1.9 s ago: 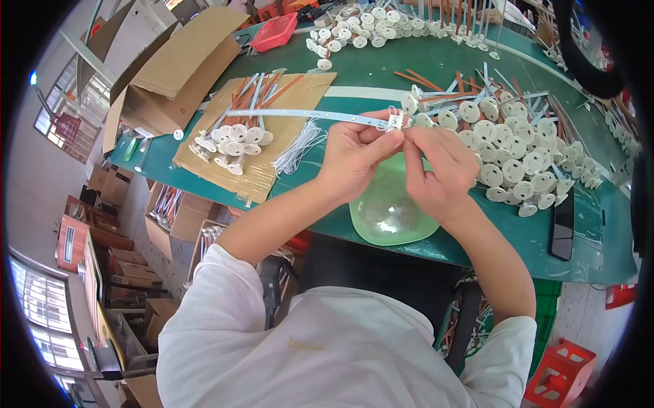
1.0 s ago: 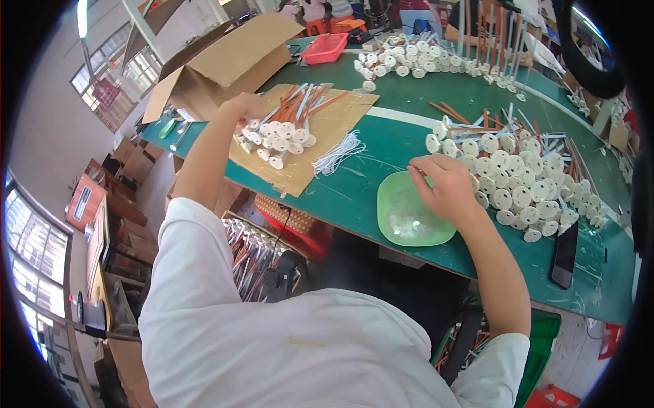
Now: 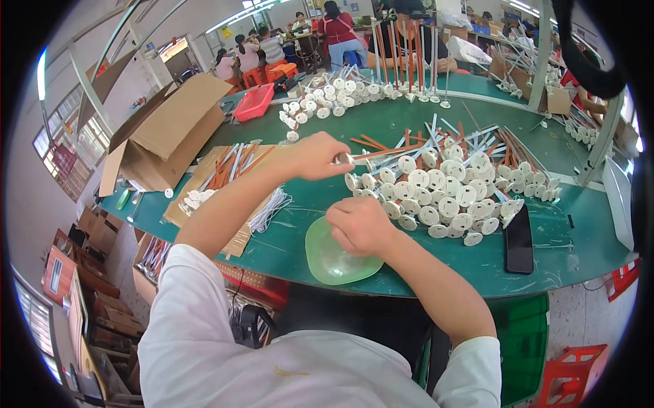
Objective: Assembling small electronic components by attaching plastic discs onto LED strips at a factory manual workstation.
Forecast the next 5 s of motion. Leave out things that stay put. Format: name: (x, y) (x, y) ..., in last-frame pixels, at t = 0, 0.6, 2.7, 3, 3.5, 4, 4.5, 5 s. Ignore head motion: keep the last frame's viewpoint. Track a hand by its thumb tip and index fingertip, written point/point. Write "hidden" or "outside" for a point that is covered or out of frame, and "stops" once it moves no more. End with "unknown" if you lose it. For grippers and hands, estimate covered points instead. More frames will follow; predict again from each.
LED strip with white disc base: (346, 160) (295, 163) (320, 180) (329, 186) (331, 188) (332, 192) (332, 194) (325, 186)
left hand: (350, 169)/(345, 161) (290, 160)/(304, 158) (327, 193)/(339, 180) (334, 196)/(345, 185) (336, 198)/(346, 185) (336, 202)/(345, 188) (336, 206)/(345, 191) (330, 201)/(339, 179)
right hand: (333, 227)/(336, 221) (332, 206)/(335, 192) (339, 214)/(332, 194) (339, 268)/(327, 249) (337, 252)/(333, 250) (339, 255)/(339, 249) (341, 248)/(335, 244) (343, 200)/(340, 192)

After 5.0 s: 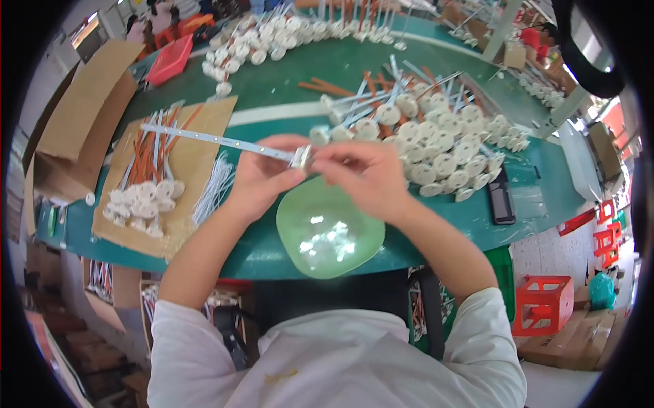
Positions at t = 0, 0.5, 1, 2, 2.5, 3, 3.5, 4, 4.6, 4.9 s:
LED strip with white disc base: (300, 158) (301, 162) (303, 160) (304, 160) (303, 164) (302, 166) (309, 169) (134, 143) (115, 193) hidden
left hand: (301, 174)/(305, 141) (299, 176)/(303, 143) (300, 168)/(304, 143) (303, 173)/(305, 140) (306, 184)/(305, 144) (309, 184)/(304, 147) (313, 190)/(313, 150) (142, 159)/(139, 145) (124, 187)/(114, 169) (165, 152)/(155, 139)
right hand: (318, 169)/(312, 160) (321, 174)/(317, 167) (321, 171)/(317, 162) (323, 174)/(323, 167) (324, 175)/(321, 169) (323, 176)/(317, 171) (323, 181)/(321, 172) (340, 161)/(329, 157) (332, 160)/(323, 158) (328, 174)/(325, 174)

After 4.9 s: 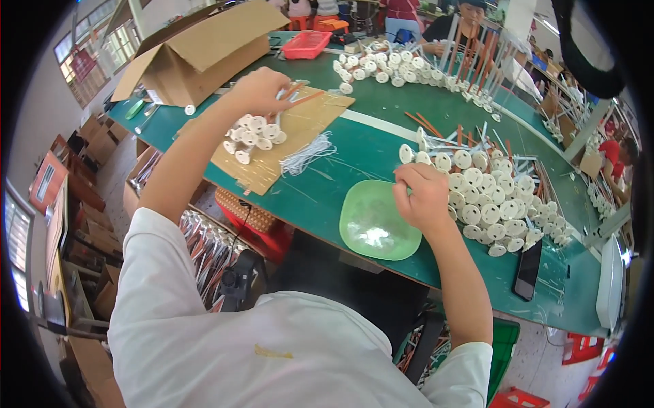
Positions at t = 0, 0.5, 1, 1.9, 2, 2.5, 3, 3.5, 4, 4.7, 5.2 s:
LED strip with white disc base: (463, 159) (463, 159) (456, 150) (406, 162) (404, 157) (404, 154) (395, 140) (397, 140) (398, 142) (399, 143) (401, 147)
left hand: (286, 105)/(282, 93) (451, 147)/(460, 142) (449, 156)/(461, 151) (399, 173)/(397, 167) (402, 167)/(394, 161) (402, 158)/(408, 133) (395, 132)/(407, 132) (400, 139)/(407, 137) (401, 141)/(408, 139) (403, 144)/(408, 142) (405, 147)/(412, 145)
right hand: (403, 179)/(401, 177) (393, 190)/(394, 188) (392, 186)/(391, 179) (417, 170)/(414, 159) (415, 167)/(414, 157) (417, 165)/(417, 160) (407, 173)/(405, 165) (381, 212)/(374, 203) (380, 212)/(377, 205) (385, 193)/(382, 188) (409, 162)/(412, 150)

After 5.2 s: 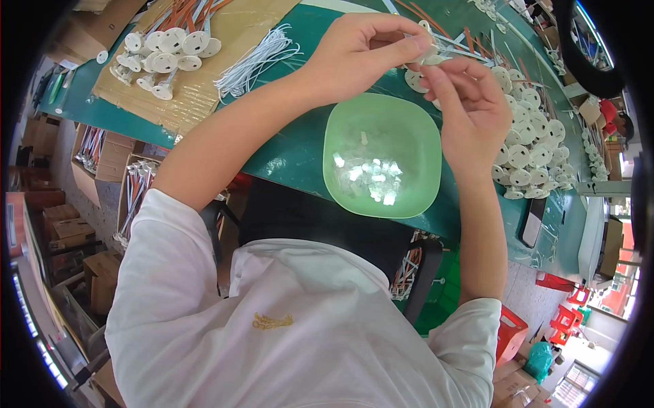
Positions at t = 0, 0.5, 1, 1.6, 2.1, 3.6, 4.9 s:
LED strip with white disc base: (420, 48) (418, 54) (407, 39) (404, 33) (411, 47) (441, 52) (434, 54)
left hand: (424, 49)/(432, 46) (432, 64)/(437, 53) (422, 50)/(424, 40) (425, 58)/(439, 39) (426, 66)/(433, 48) (426, 73)/(441, 32) (423, 71)/(435, 36)
right hand: (430, 72)/(433, 54) (444, 68)/(444, 58) (449, 67)/(447, 53) (426, 81)/(426, 70) (443, 69)/(442, 61) (457, 73)/(465, 70) (444, 78)/(448, 66)

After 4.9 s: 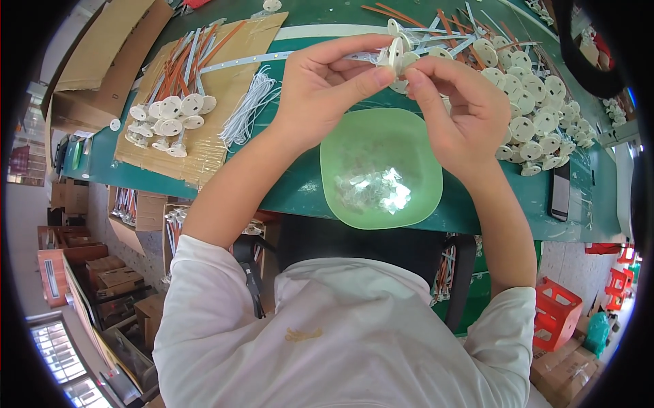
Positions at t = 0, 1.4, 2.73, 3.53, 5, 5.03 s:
LED strip with white disc base: (393, 56) (141, 95) hidden hidden hidden hidden
LED strip with white disc base: hidden (411, 37) (410, 35) outside (465, 71) (460, 71)
left hand: (387, 77)/(391, 37) (146, 111)/(150, 95) (380, 43)/(404, 30) (315, 19)/(322, 2) (370, 85)/(378, 60) (370, 86)/(378, 61)
right hand: (410, 77)/(410, 64) (392, 88)/(396, 88) (370, 125)/(376, 127) (373, 118)/(378, 118) (393, 83)/(394, 66) (392, 84)/(393, 66)

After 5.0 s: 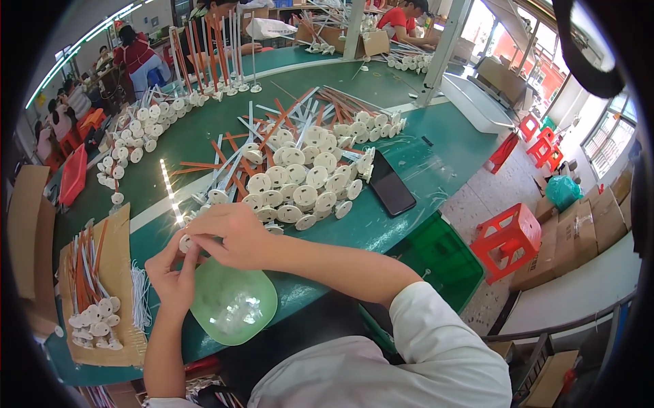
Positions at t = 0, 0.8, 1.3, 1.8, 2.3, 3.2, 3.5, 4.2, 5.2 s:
LED strip with white disc base: (188, 243) (174, 246) (175, 245) (175, 248) (174, 248) (176, 257) (169, 256) (170, 258) (173, 240)
left hand: (194, 246)/(188, 226) (187, 244)/(182, 228) (184, 239)/(182, 228) (185, 242)/(185, 231) (184, 241)/(183, 231) (181, 252)/(183, 244) (179, 247)/(184, 246) (178, 248)/(184, 250) (174, 248)/(160, 218)
right hand: (199, 242)/(191, 231) (196, 252)/(192, 244) (244, 309)/(233, 305) (216, 296)/(214, 293) (208, 293)/(207, 288) (190, 248)/(190, 246) (190, 246)/(189, 247) (193, 246)/(196, 248) (193, 247)/(189, 240)

